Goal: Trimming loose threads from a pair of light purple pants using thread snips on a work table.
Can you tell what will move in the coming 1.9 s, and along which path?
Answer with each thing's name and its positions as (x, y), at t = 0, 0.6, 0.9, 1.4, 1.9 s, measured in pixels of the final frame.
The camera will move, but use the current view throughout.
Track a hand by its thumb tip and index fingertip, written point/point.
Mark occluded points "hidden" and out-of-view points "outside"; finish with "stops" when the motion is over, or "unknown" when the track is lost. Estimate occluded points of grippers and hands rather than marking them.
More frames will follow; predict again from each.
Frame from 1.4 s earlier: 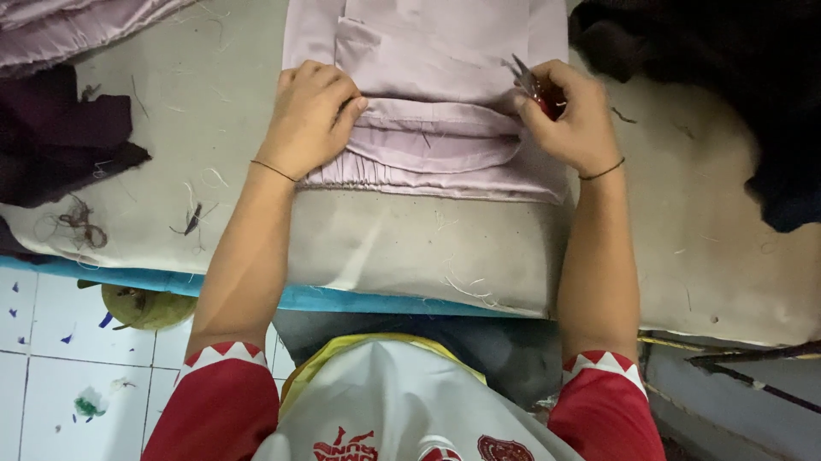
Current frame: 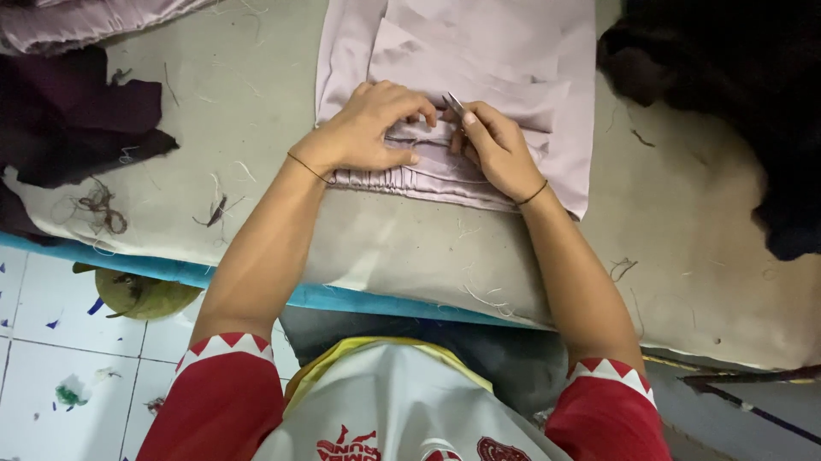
metal thread snips with red handle: (462, 114) (461, 112) (459, 114) (455, 118) (450, 127)
left hand: (418, 162)/(431, 130) (420, 127)/(418, 124) (417, 132)/(417, 135) (422, 116)/(408, 125) (420, 108)/(412, 109)
right hand: (464, 112)/(446, 120) (464, 113)/(446, 124) (462, 114)/(446, 126) (459, 121)/(457, 154) (455, 126)/(457, 144)

